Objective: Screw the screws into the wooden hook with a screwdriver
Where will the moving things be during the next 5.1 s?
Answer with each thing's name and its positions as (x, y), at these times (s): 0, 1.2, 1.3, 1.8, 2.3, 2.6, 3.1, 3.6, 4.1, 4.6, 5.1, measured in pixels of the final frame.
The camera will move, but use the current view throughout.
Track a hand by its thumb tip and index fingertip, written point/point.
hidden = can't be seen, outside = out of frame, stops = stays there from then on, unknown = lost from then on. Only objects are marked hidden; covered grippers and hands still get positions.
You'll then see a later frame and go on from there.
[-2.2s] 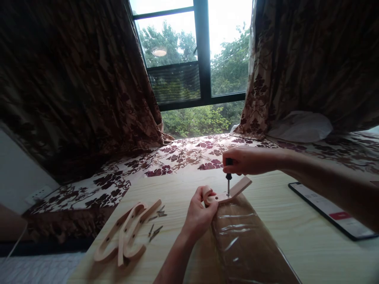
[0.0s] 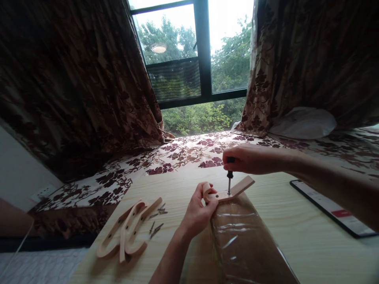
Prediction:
left hand: (217, 199)/(215, 190) (218, 200)/(211, 183) stops

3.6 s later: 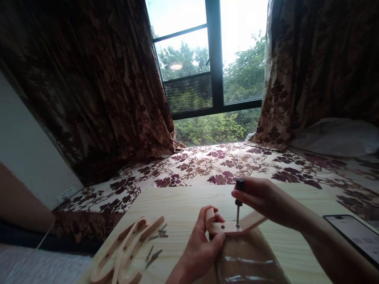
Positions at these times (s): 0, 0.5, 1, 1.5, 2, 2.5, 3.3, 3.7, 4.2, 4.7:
left hand: (223, 235)/(218, 213) (224, 234)/(218, 212) (224, 234)/(219, 212) (224, 234)/(219, 212) (225, 235)/(219, 213) (226, 234)/(218, 212) (226, 234)/(219, 212) (226, 233)/(219, 212) (226, 234)/(219, 212) (227, 233)/(216, 203)

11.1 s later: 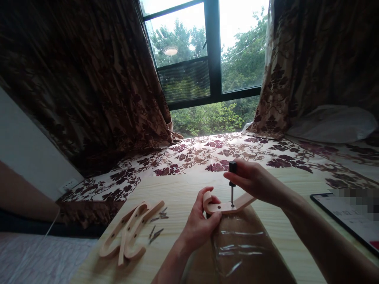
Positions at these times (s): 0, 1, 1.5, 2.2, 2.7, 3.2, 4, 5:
curved wooden hook: (229, 208) (231, 207) (236, 205) (238, 204) stops
left hand: (221, 212)/(214, 190) (237, 190)/(237, 193) (235, 199)/(234, 202) (232, 209)/(232, 211) stops
right hand: (225, 175)/(235, 179) (226, 177)/(235, 183) (238, 176)/(232, 180) (234, 180)/(236, 180) (235, 179)/(235, 179) (237, 179)/(237, 180) (235, 178)/(238, 181) (237, 182)/(243, 181)

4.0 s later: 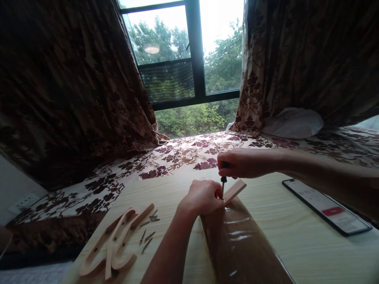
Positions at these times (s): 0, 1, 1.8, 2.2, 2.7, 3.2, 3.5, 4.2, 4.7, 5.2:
right hand: (223, 173)/(226, 175) (225, 176)/(230, 175) (223, 175)/(225, 176) (225, 175)/(228, 177) (222, 176)/(227, 177) (221, 174)/(226, 175) (228, 175)/(228, 178) (220, 177)/(227, 175) (223, 176)/(225, 177) (219, 181)/(225, 179)

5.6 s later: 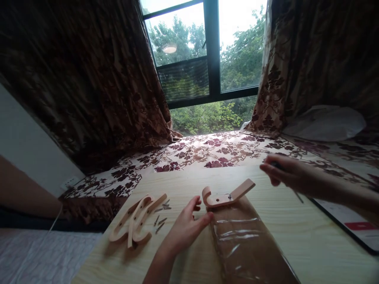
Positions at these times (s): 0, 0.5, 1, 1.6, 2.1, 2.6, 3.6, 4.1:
black-handled screwdriver: (285, 179) (264, 200) (270, 186) (259, 182) (252, 181) (252, 180) (240, 171) (234, 176)
left hand: (212, 212)/(204, 196) (216, 210)/(207, 196) (209, 183)/(207, 180) (215, 194)/(211, 194) (216, 200)/(212, 202) (236, 225)/(235, 202) (252, 221)/(236, 197) (249, 221)/(236, 197)
right hand: (260, 167)/(272, 178) (246, 203)/(245, 202) (239, 181)/(242, 186) (242, 190)/(244, 190) (239, 185)/(237, 186) (239, 185)/(237, 187) (231, 154)/(235, 167) (224, 163)/(231, 174)

